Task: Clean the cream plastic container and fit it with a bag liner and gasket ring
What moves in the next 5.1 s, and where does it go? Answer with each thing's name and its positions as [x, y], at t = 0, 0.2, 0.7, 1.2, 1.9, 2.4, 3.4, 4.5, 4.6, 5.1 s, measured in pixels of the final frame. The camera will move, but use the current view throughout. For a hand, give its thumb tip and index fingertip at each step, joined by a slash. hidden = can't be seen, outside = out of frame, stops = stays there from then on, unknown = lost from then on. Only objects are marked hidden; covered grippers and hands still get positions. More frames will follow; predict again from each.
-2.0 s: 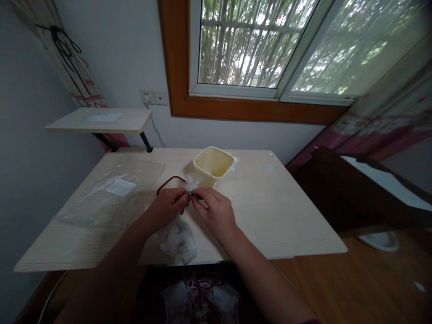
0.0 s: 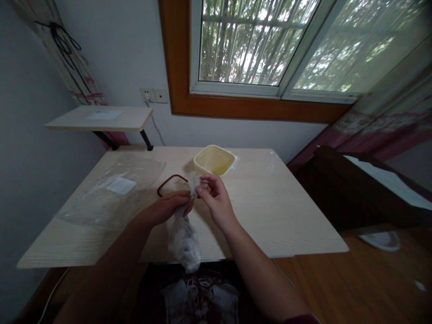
clear plastic bag with white scraps: [184, 229] [185, 229] [191, 224] [190, 215] [192, 215] [193, 218] [191, 217] [191, 219] [190, 219] [185, 218]
left hand: [188, 199]/[187, 209] [192, 196]/[192, 202] [199, 201]/[199, 194] [195, 191]/[194, 189] [196, 195]/[194, 189] [194, 200]/[195, 194] [194, 195]/[192, 194] stops
right hand: [197, 189]/[201, 180] [199, 187]/[202, 184] [203, 187]/[205, 187] [200, 197]/[196, 193] [202, 195]/[196, 193] [202, 199]/[198, 198] [199, 198]/[193, 196] stops

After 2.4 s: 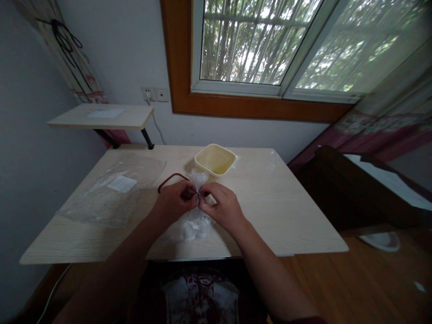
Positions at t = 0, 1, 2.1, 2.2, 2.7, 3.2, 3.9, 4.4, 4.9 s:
clear plastic bag with white scraps: [194, 216] [192, 215] [192, 217] [191, 217] [186, 216] [188, 219] [190, 217] [189, 225] [192, 222]
right hand: [203, 198]/[199, 196] [200, 197]/[194, 194] [199, 192]/[196, 192] [199, 194]/[196, 194] [198, 195]/[195, 194] [196, 195]/[192, 190] [199, 200]/[196, 200] [200, 199]/[196, 197] [197, 196]/[192, 193]

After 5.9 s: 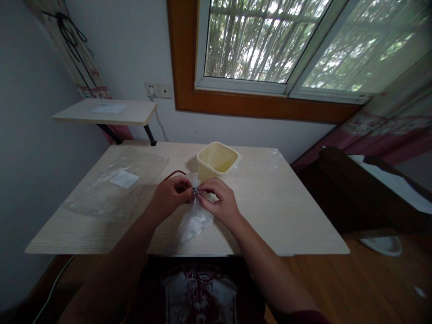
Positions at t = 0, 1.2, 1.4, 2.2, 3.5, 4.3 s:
clear plastic bag with white scraps: [194, 216] [195, 214] [192, 217] [190, 214] [201, 200] [187, 189]
left hand: [196, 191]/[191, 191] [197, 188]/[193, 187] [195, 191]/[193, 189] [195, 188]/[194, 186] [205, 195]/[200, 178] [187, 181]/[184, 190]
right hand: [200, 194]/[198, 193] [201, 191]/[200, 188] [200, 191]/[196, 189] [201, 188]/[197, 187] [214, 175]/[210, 173] [193, 192]/[198, 188]

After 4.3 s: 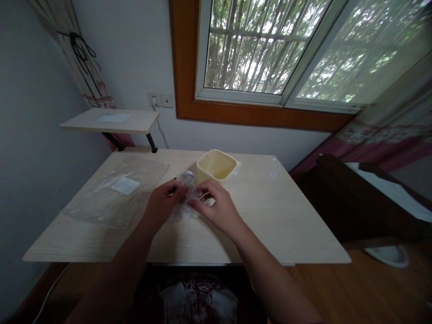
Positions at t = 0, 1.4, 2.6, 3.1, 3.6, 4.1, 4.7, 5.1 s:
clear plastic bag with white scraps: [187, 196] [186, 197] [184, 206] [192, 203] [188, 192] [173, 173] [226, 133] [236, 126]
left hand: [187, 188]/[184, 197] [192, 194]/[187, 181] [165, 176]/[168, 184] [176, 183]/[177, 189] [167, 170]/[170, 183] [160, 148]/[175, 159] [168, 124]/[179, 124] [195, 162]/[194, 149]
right hand: [192, 199]/[197, 195] [193, 195]/[193, 196] [204, 192]/[210, 204] [212, 192]/[211, 198] [223, 183]/[237, 171] [201, 202]/[217, 173] [225, 164]/[226, 170] [231, 147]/[231, 152]

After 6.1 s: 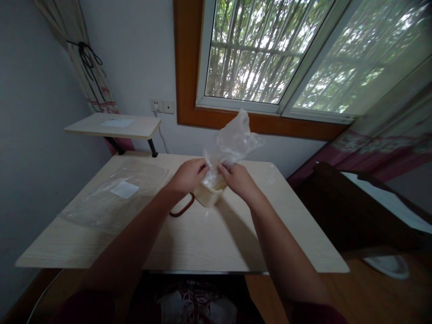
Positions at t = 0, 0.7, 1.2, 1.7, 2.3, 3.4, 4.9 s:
clear plastic bag with white scraps: [228, 151] [223, 164] [232, 165] [234, 172] [224, 183] [219, 179] [219, 181]
left hand: [209, 170]/[209, 173] [204, 175]/[205, 159] [214, 167]/[228, 152] [230, 169]/[249, 165] [198, 182]/[199, 186] [193, 189]/[195, 189] [206, 161]/[204, 164]
right hand: [218, 167]/[218, 175] [225, 170]/[233, 160] [245, 169]/[257, 151] [239, 179]/[237, 177] [236, 190]/[234, 190] [239, 192]/[235, 175] [238, 171]/[230, 175]

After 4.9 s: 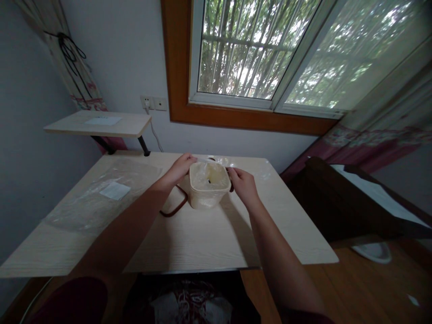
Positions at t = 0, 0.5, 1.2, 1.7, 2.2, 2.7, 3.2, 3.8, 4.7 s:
brown gasket ring: [171, 201] [171, 201] [171, 201] [171, 201] [171, 201] [171, 201] [171, 201] [167, 200] [147, 192]
left hand: [197, 159]/[195, 162] [201, 175]/[200, 179] [208, 212]/[207, 200] [195, 205]/[187, 198] [197, 207]/[189, 198] [194, 208]/[192, 202] [198, 203]/[195, 199] [171, 217]/[172, 214] [142, 171]/[145, 166]
right hand: [229, 168]/[222, 173] [225, 177]/[220, 176] [225, 186]/[219, 182] [210, 206]/[214, 200] [209, 210]/[214, 201] [212, 213]/[218, 207] [215, 206]/[218, 204] [230, 204]/[232, 191] [243, 198]/[244, 192]

